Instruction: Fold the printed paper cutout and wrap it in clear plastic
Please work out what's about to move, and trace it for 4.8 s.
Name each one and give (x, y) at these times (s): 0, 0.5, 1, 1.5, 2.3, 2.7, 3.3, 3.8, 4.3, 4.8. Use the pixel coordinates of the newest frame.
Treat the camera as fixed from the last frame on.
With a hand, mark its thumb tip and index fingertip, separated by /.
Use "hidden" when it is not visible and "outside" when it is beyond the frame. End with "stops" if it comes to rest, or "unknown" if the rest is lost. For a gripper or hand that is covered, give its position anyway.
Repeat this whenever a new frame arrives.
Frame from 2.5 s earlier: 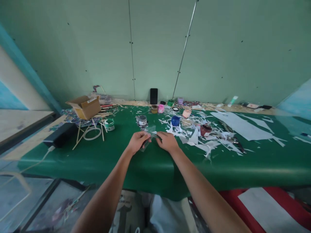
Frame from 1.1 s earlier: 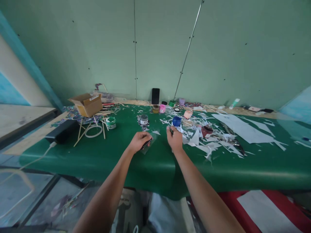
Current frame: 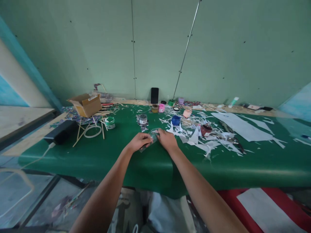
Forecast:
printed paper cutout in clear plastic: (148, 142) (147, 146) (147, 140) (150, 141) (146, 141) (146, 142) (147, 148) (147, 138) (152, 136) (146, 130)
small green-handled snips: (157, 134) (163, 129) (158, 136) (157, 135) (156, 135) (155, 134) (158, 132) (160, 134) (159, 134) (156, 135)
left hand: (153, 139)/(153, 140) (154, 140)/(154, 140) (148, 132)/(150, 130) (153, 137)/(153, 138) (150, 135)/(151, 135) (152, 138)/(153, 139) (156, 145)/(153, 148) (149, 133)/(150, 133) (154, 140)/(154, 140) (150, 133)/(151, 134)

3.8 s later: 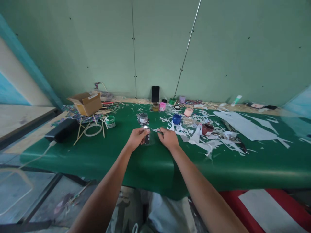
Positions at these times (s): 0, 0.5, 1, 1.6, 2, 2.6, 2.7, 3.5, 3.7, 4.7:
printed paper cutout in clear plastic: (147, 137) (152, 136) (146, 129) (146, 130) (145, 130) (145, 130) (145, 130) (145, 129) (145, 129) (152, 135)
left hand: (149, 132)/(150, 132) (154, 139)/(154, 139) (150, 132)/(151, 133) (150, 134)/(151, 133) (151, 135)/(152, 134) (150, 135)/(152, 135) (150, 135)/(151, 134) (150, 134)/(152, 133) (151, 136)/(153, 135) (154, 142)/(155, 143)

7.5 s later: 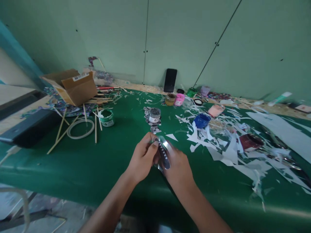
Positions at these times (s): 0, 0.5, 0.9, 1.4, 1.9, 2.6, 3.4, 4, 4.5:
printed paper cutout in clear plastic: (163, 154) (163, 156) (159, 156) (161, 156) (153, 157) (153, 157) (153, 154) (158, 165) (190, 202)
small green-handled snips: hidden hidden hidden hidden (161, 144) (162, 144) (162, 143) (186, 139) (218, 164)
left hand: (159, 141)/(157, 149) (157, 140)/(157, 153) (156, 138)/(156, 153) (161, 139)/(158, 154) (158, 138)/(155, 155) (158, 138)/(154, 155) (157, 139)/(153, 154) (163, 144)/(158, 161) (187, 171)/(176, 193)
right hand: (159, 152)/(158, 152) (157, 152)/(158, 154) (159, 152)/(159, 153) (157, 150)/(157, 151) (161, 143)/(161, 149) (163, 142)/(162, 148) (161, 143)/(162, 147) (173, 137)/(171, 149) (192, 165)/(196, 178)

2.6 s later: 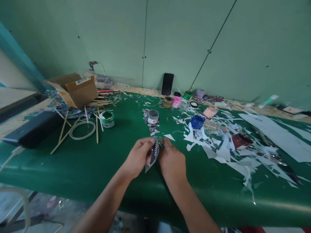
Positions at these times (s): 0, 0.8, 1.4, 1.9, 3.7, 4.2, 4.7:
printed paper cutout in clear plastic: (153, 155) (152, 151) (157, 161) (185, 191) outside outside (188, 217)
small green-handled snips: (161, 144) (160, 142) (182, 138) (209, 158) outside (249, 227) outside
left hand: (157, 137)/(153, 152) (156, 138)/(153, 151) (161, 142)/(157, 158) (183, 165)/(173, 185) (193, 213)/(193, 192) outside/(191, 231) outside
right hand: (162, 141)/(160, 147) (159, 142)/(161, 146) (171, 136)/(169, 147) (187, 159)/(191, 172) outside (214, 219)/outside outside

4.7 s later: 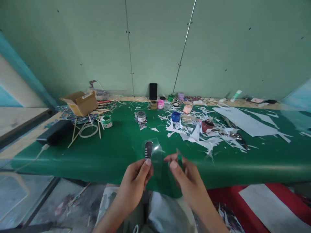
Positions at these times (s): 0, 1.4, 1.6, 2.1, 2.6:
printed paper cutout in clear plastic: (149, 155) (149, 166) (156, 171) (152, 167) (152, 166)
small green-handled snips: (179, 161) (167, 174) (174, 172) (167, 181) (167, 178)
left hand: (151, 157)/(148, 177) (165, 173)/(159, 192) (168, 181)/(161, 202) (163, 178)/(158, 195) (165, 179)/(153, 196)
right hand: (169, 159)/(166, 165) (167, 175)/(160, 172) (175, 165)/(167, 164) (171, 181)/(163, 188) (170, 177)/(162, 182)

